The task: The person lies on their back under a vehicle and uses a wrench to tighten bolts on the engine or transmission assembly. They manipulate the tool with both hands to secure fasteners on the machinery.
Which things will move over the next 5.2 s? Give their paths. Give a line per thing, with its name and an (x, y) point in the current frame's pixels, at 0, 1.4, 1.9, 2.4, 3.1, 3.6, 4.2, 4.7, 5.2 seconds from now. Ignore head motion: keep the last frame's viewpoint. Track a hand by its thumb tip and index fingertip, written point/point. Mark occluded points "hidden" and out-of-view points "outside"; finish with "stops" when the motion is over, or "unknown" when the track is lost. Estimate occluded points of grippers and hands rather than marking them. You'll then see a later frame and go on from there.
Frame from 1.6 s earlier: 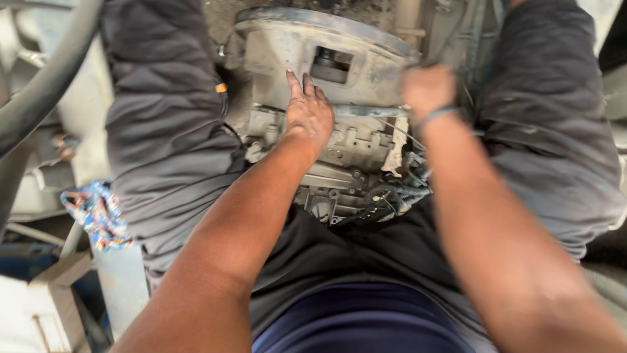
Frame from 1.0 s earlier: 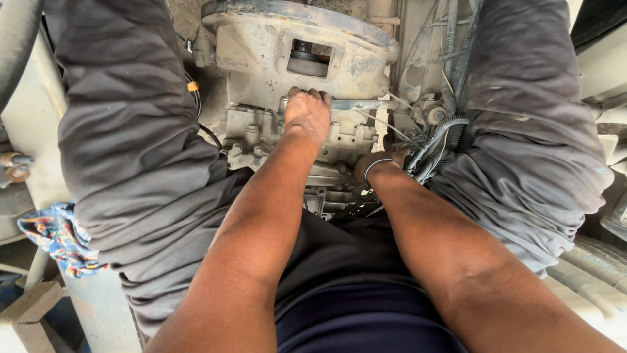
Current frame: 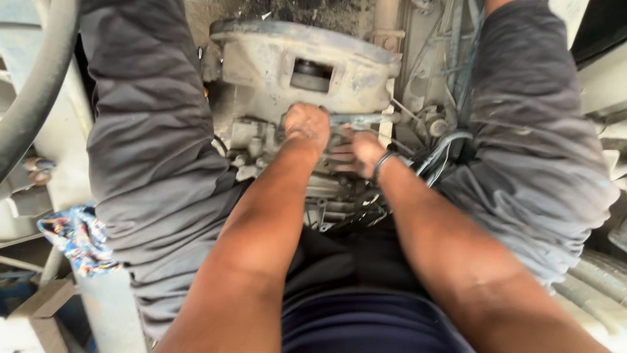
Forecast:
metal rod with ball-joint end: (343, 119) (338, 120) (338, 122) (330, 120) (333, 109) (329, 110) (329, 107) (335, 114) (342, 115)
left hand: (318, 121)/(316, 121) (304, 131)/(305, 128) (306, 132)/(309, 129) (301, 115)/(295, 114) (305, 101)/(300, 91) (301, 98)/(295, 89) (294, 83)/(277, 98) (308, 111)/(289, 105) (312, 134)/(308, 118)
right hand: (346, 127)/(339, 137) (338, 155)/(340, 151) (373, 210)/(377, 203) (368, 183)/(374, 179) (369, 191)/(375, 186) (378, 197)/(386, 191) (361, 196)/(368, 189) (339, 187)/(351, 180) (366, 185)/(375, 164)

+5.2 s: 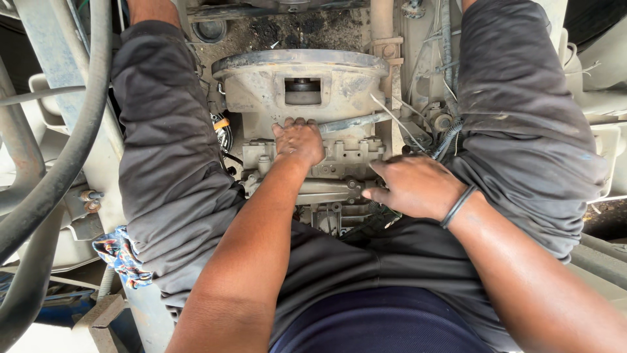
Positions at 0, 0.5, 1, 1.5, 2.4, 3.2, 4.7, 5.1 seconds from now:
grey metal gearbox with bell housing: (306, 135) (306, 136) (305, 136) (305, 137) (308, 134) (312, 124) (303, 121) (307, 116)
metal rod with ball-joint end: (338, 125) (336, 125) (337, 125) (336, 128) (341, 124) (339, 114) (342, 90) (344, 85)
left hand: (311, 147)/(308, 131) (302, 147)/(309, 121) (304, 139)/(304, 135) (308, 131)/(300, 119) (329, 140)/(313, 120) (311, 123)/(297, 116) (325, 101)/(311, 96) (313, 91)/(313, 91)
right hand: (362, 196)/(373, 171) (344, 188)/(356, 171) (340, 205)/(358, 194) (333, 197)/(350, 189) (333, 180)/(343, 165) (334, 182)/(344, 167) (462, 127)/(456, 123) (417, 136)/(411, 126)

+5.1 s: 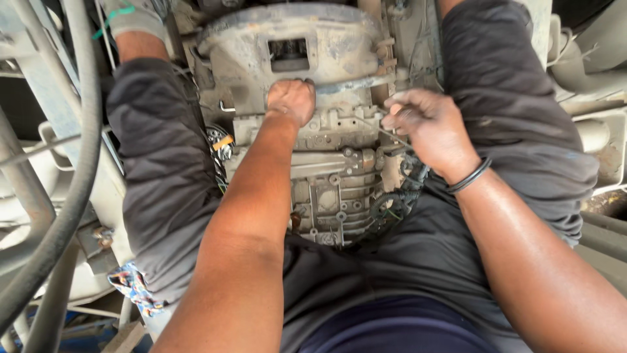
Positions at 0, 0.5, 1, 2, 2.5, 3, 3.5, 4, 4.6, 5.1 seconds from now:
grey metal gearbox with bell housing: (299, 120) (302, 121) (295, 124) (296, 130) (298, 130) (302, 150) (294, 145) (295, 146) (300, 138) (303, 134)
metal rod with ball-joint end: (331, 87) (331, 87) (323, 94) (324, 105) (323, 95) (327, 105) stops
left hand: (302, 95)/(302, 96) (303, 100)/(299, 97) (296, 109)/(284, 109) (294, 124)/(279, 124) (292, 108)/(279, 104) (310, 177)/(292, 151) (317, 170)/(303, 154) (320, 171)/(306, 159) stops
right hand: (396, 114)/(389, 106) (383, 122)/(376, 115) (384, 111)/(380, 108) (393, 106)/(387, 104) (402, 108)/(396, 109) (427, 82)/(416, 86) (427, 73)/(420, 78) (457, 59)/(436, 75) (356, 152)/(355, 138) (351, 150)/(352, 135)

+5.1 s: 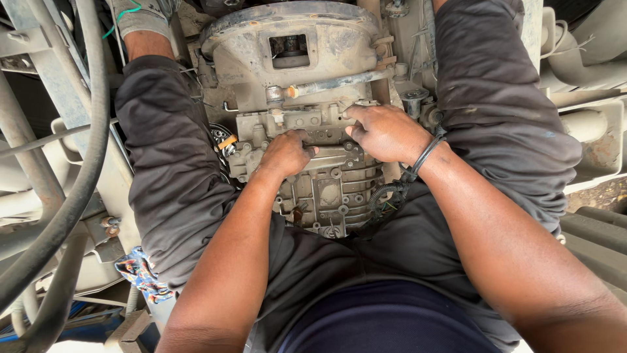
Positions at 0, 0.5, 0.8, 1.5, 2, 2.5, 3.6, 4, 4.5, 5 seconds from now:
grey metal gearbox with bell housing: (302, 118) (301, 117) (300, 118) (300, 122) (299, 129) (299, 136) (299, 138) (300, 131) (302, 125) (301, 125)
right hand: (348, 131)/(349, 117) (344, 139)/(344, 127) (342, 145)/(343, 133) (340, 152)/(341, 142) (388, 78)/(378, 73) (454, 47)/(440, 52) (432, 58)/(419, 60) (415, 58)/(403, 61) (407, 62)/(396, 64) (400, 65)/(388, 66)

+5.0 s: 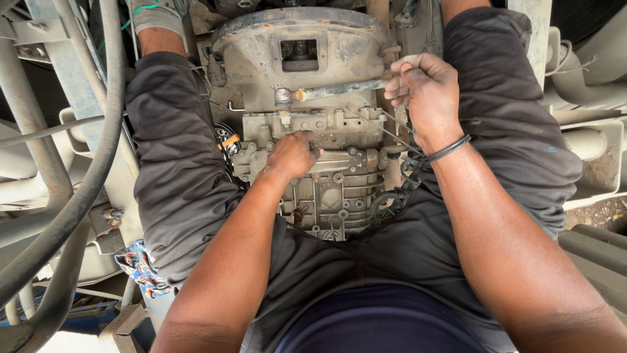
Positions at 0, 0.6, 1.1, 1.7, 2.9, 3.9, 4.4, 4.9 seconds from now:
grey metal gearbox with bell housing: (306, 122) (311, 123) (308, 122) (304, 129) (308, 142) (311, 137) stops
metal rod with ball-joint end: (335, 90) (346, 90) (337, 90) (332, 96) (334, 116) stops
left hand: (324, 153)/(313, 140) (315, 101)/(316, 86) (317, 123)/(299, 101) (308, 118)/(298, 106) (308, 141)/(299, 129) (320, 125)/(305, 122) stops
right hand: (408, 67)/(396, 68) (399, 78)/(388, 79) (372, 98)/(364, 100) (369, 97)/(363, 98) (383, 66)/(375, 65) (377, 67)/(372, 69) (373, 70)/(369, 72) (373, 72)/(368, 74)

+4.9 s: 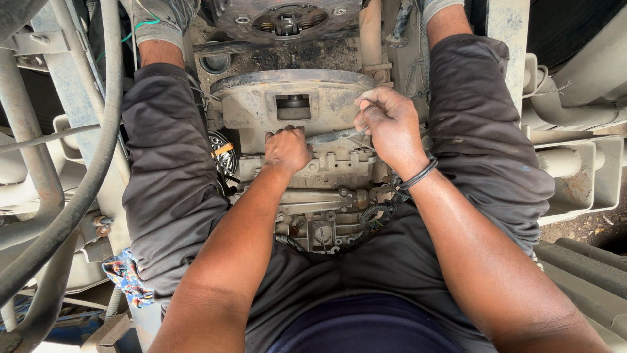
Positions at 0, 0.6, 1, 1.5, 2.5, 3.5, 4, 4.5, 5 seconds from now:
grey metal gearbox with bell housing: (302, 157) (301, 156) (298, 153) (295, 145) (295, 148) (287, 142) (284, 139) (286, 139) (284, 145)
metal rod with ball-joint end: (325, 137) (330, 138) (328, 130) (324, 112) (322, 111) (320, 113) (316, 111) (321, 108) (314, 110)
left hand: (311, 147)/(300, 141) (312, 149)/(301, 142) (306, 144)/(298, 132) (292, 118)/(290, 113) (284, 124)/(284, 119) (280, 131)/(276, 126) (279, 131)/(275, 127) (279, 130)/(275, 125) (275, 127)/(274, 124)
right hand: (363, 103)/(358, 105) (423, 78)/(413, 78) (418, 84)/(409, 86) (409, 94)/(402, 93) (343, 132)/(341, 137) (310, 114)/(307, 123) (305, 106)/(303, 116) stops

